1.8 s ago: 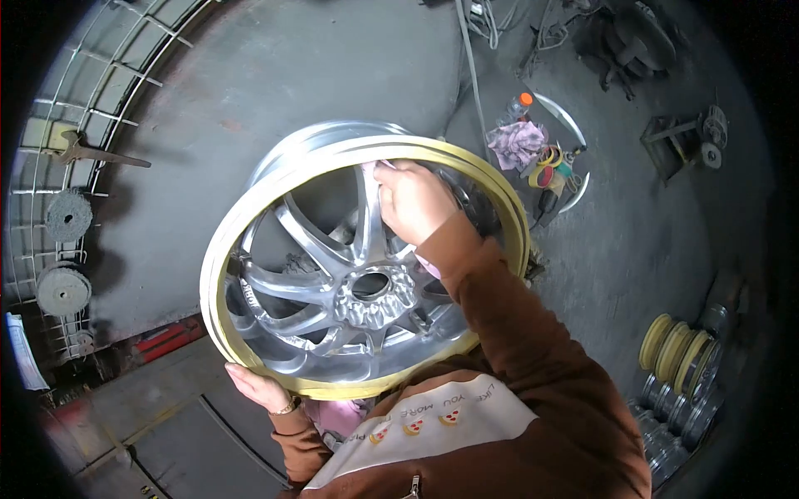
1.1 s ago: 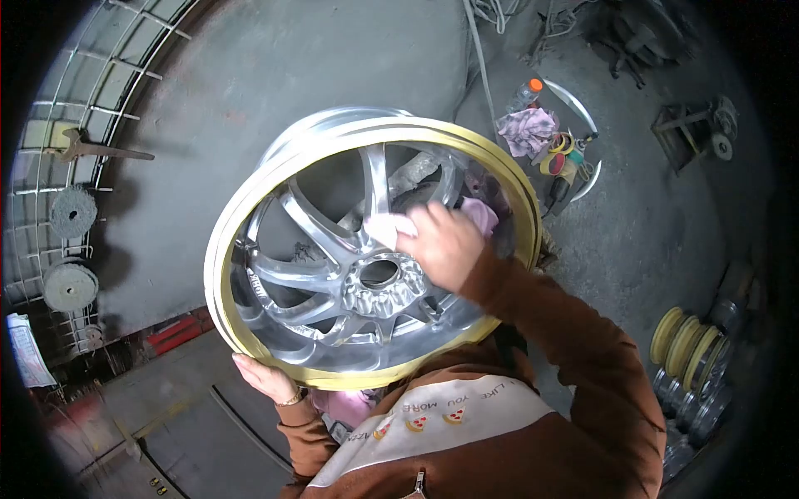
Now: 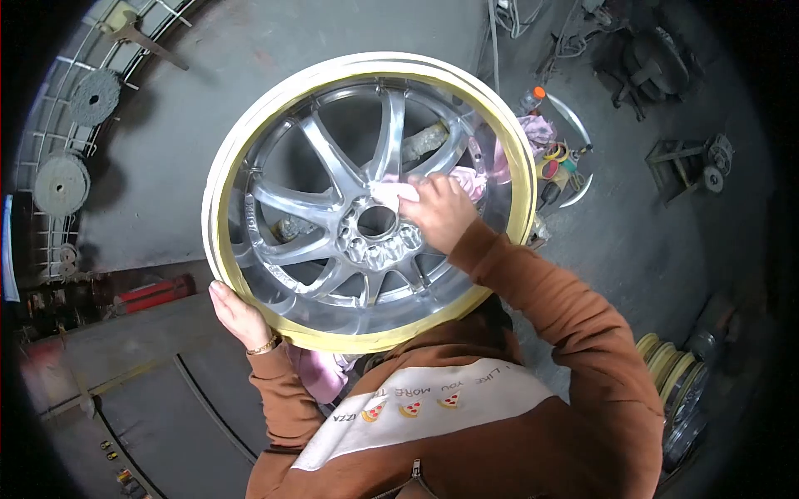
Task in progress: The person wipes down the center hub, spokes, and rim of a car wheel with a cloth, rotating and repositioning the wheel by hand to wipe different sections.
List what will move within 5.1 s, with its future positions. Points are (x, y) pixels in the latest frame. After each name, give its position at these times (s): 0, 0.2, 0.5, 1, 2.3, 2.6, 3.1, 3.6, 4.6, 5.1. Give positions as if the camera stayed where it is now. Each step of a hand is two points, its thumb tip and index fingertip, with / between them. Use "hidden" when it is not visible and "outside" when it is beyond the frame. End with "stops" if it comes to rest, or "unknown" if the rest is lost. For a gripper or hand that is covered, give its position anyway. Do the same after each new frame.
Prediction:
pink wiping cloth: (402, 193) (402, 115) (410, 116) (415, 150) (345, 172) (363, 175) (379, 200) (333, 129) (426, 177) (389, 218)
left hand: (214, 283)/(229, 277) (214, 284)/(229, 277) (215, 283)/(228, 279) (214, 285)/(229, 285) (217, 283)/(231, 284) (216, 285)/(230, 287) (214, 284)/(231, 287) (215, 283)/(229, 290) (216, 283)/(231, 284) (214, 289)/(217, 290)
right hand: (413, 209)/(396, 202) (425, 140)/(402, 126) (426, 145)/(411, 129) (428, 183)/(418, 165) (339, 209)/(348, 188) (378, 206)/(367, 186) (348, 138)/(329, 135) (353, 149)/(338, 140) (369, 199)/(345, 183) (394, 242)/(379, 228)

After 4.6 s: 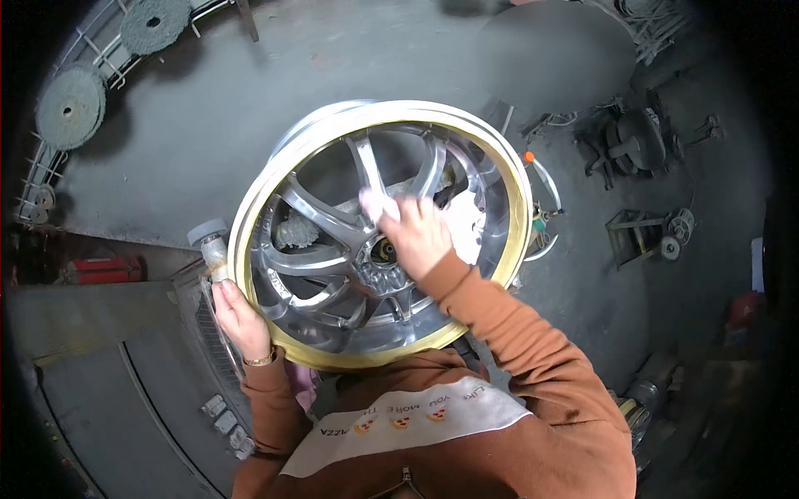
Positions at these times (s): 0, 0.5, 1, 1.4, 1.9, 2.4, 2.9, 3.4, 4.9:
pink wiping cloth: (456, 222) (426, 252) (488, 340) (516, 334) (556, 295) (543, 230) (551, 245) (432, 257) (391, 141)
left hand: (227, 280)/(237, 284) (228, 287)/(227, 288) (475, 327)/(472, 319) (507, 300)/(502, 294) (553, 324)/(553, 306) (492, 332)/(485, 327) (394, 346)/(392, 344) (394, 256)/(393, 251) (398, 197)/(382, 143)
right hand: (399, 230)/(382, 210) (425, 273)/(414, 259) (523, 312)/(497, 307) (543, 339)/(531, 332) (553, 262)/(545, 271) (512, 236)/(504, 235) (546, 224)/(541, 219) (411, 168)/(396, 150) (384, 165)/(387, 154)

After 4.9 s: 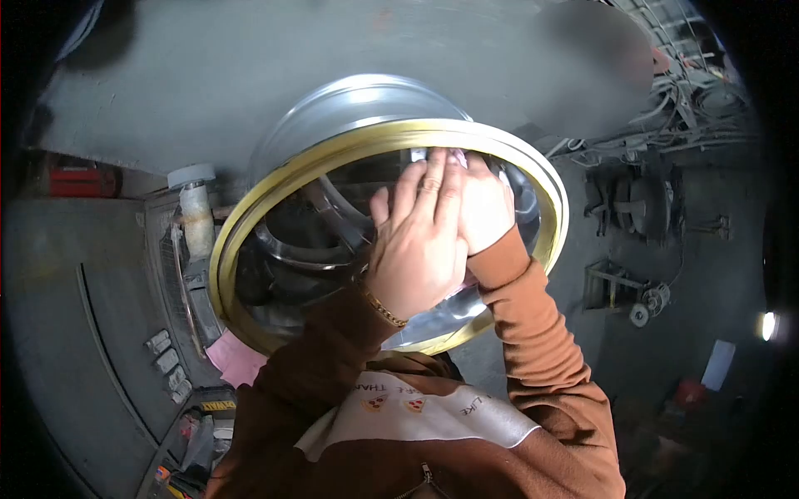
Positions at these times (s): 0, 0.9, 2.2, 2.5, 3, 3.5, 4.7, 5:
pink wiping cloth: (457, 158) (428, 169) (423, 182) (423, 183) (418, 204) (421, 168) (432, 158) (423, 179)
left hand: (447, 232)/(453, 163) (454, 250)/(460, 194) (435, 263)/(450, 202) (434, 272)/(453, 213) (434, 285)/(447, 228) (442, 253)/(456, 187) (451, 243)/(461, 175) (447, 258)/(456, 199)
right hand: (434, 180)/(439, 164) (439, 203)/(447, 185) (430, 221)/(433, 200) (430, 223)/(434, 206) (427, 243)/(431, 214) (433, 213)/(436, 192) (438, 199)/(443, 182) (428, 223)/(424, 193)

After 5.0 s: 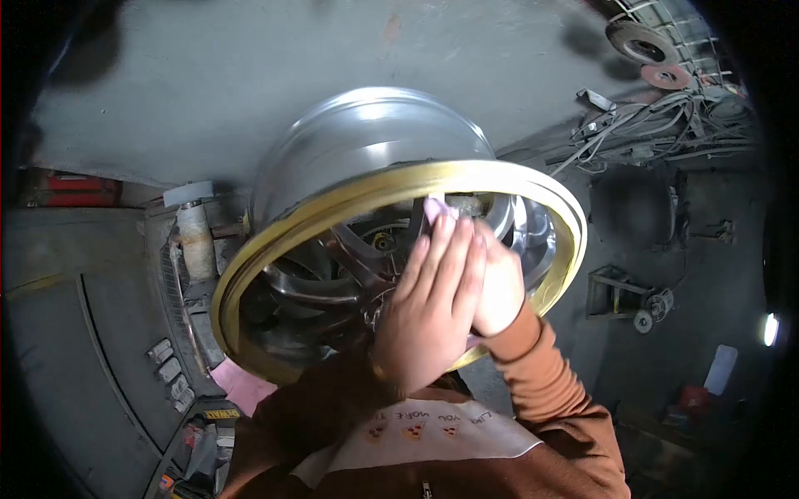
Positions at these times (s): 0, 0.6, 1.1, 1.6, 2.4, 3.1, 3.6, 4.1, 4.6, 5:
pink wiping cloth: (439, 211) hidden hidden (375, 296) (450, 202) (430, 247) (427, 257) (442, 270) (432, 260) (426, 264)
left hand: (463, 297)/(476, 237) (456, 319)/(463, 278) (451, 292)/(475, 233) (469, 295)/(489, 213) (463, 313)/(493, 245) (446, 321)/(470, 274) (431, 331)/(458, 292) (443, 341)/(464, 313) (407, 339)/(446, 307) (398, 341)/(440, 307)
right hand: (443, 257)/(439, 225) (440, 279)/(455, 261) (455, 241)/(453, 231) (451, 218)/(451, 210) (450, 242)/(440, 201) (447, 286)/(452, 266) (438, 296)/(443, 277) (428, 305)/(439, 273) (401, 305)/(407, 283) (388, 312)/(391, 281)

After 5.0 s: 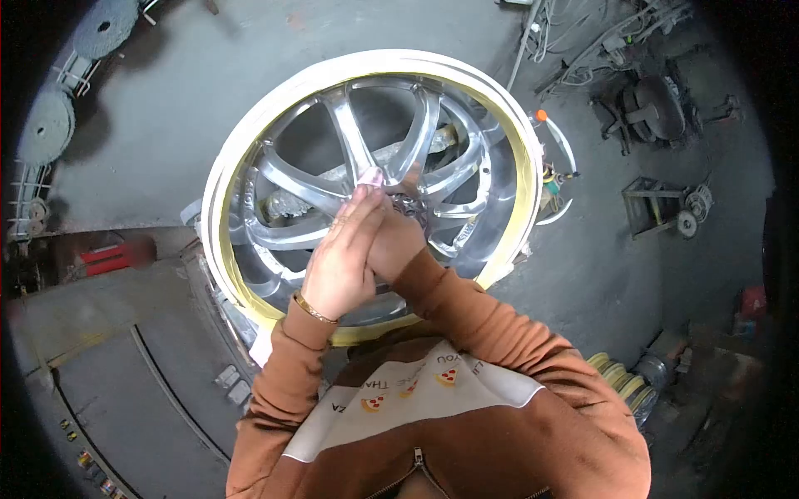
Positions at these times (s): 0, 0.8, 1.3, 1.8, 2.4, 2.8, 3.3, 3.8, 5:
pink wiping cloth: (371, 180) (355, 130) (395, 230) (396, 228) (371, 195) (353, 199) (407, 182) (455, 226) (532, 292)
left hand: (362, 253)/(385, 207) (358, 204)/(374, 145) (341, 179)/(361, 115) (348, 178)/(363, 114) (375, 258)/(390, 211) (370, 260)/(378, 221) (413, 246)/(433, 199) (448, 168)/(471, 123) (521, 290)/(513, 282)
right hand: (362, 238)/(356, 210) (378, 188)/(374, 175) (362, 162)/(357, 149) (368, 161)/(368, 145) (380, 242)/(377, 217) (362, 241)/(364, 222) (417, 220)/(419, 211) (442, 146)/(444, 142) (573, 259)/(549, 263)

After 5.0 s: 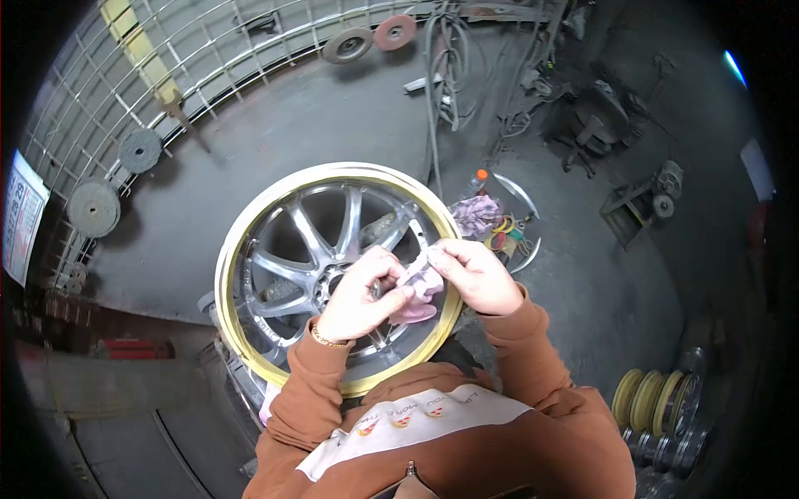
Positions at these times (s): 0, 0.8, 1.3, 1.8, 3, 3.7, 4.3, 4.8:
pink wiping cloth: (415, 289) (508, 298) (554, 283) (535, 290) (505, 261) (362, 265) (311, 235) (359, 261)
left hand: (409, 291)/(401, 287) (495, 308)/(481, 298) (524, 266)/(527, 262) (534, 284)/(530, 285) (238, 383)/(253, 371) (210, 297)/(219, 319) stops
right hand: (431, 255)/(419, 266) (519, 292)/(506, 285) (578, 292)/(567, 293) (526, 267)/(520, 270) (487, 237)/(487, 233) (336, 232)/(331, 225) (327, 240)/(308, 239) (312, 214)/(296, 207)

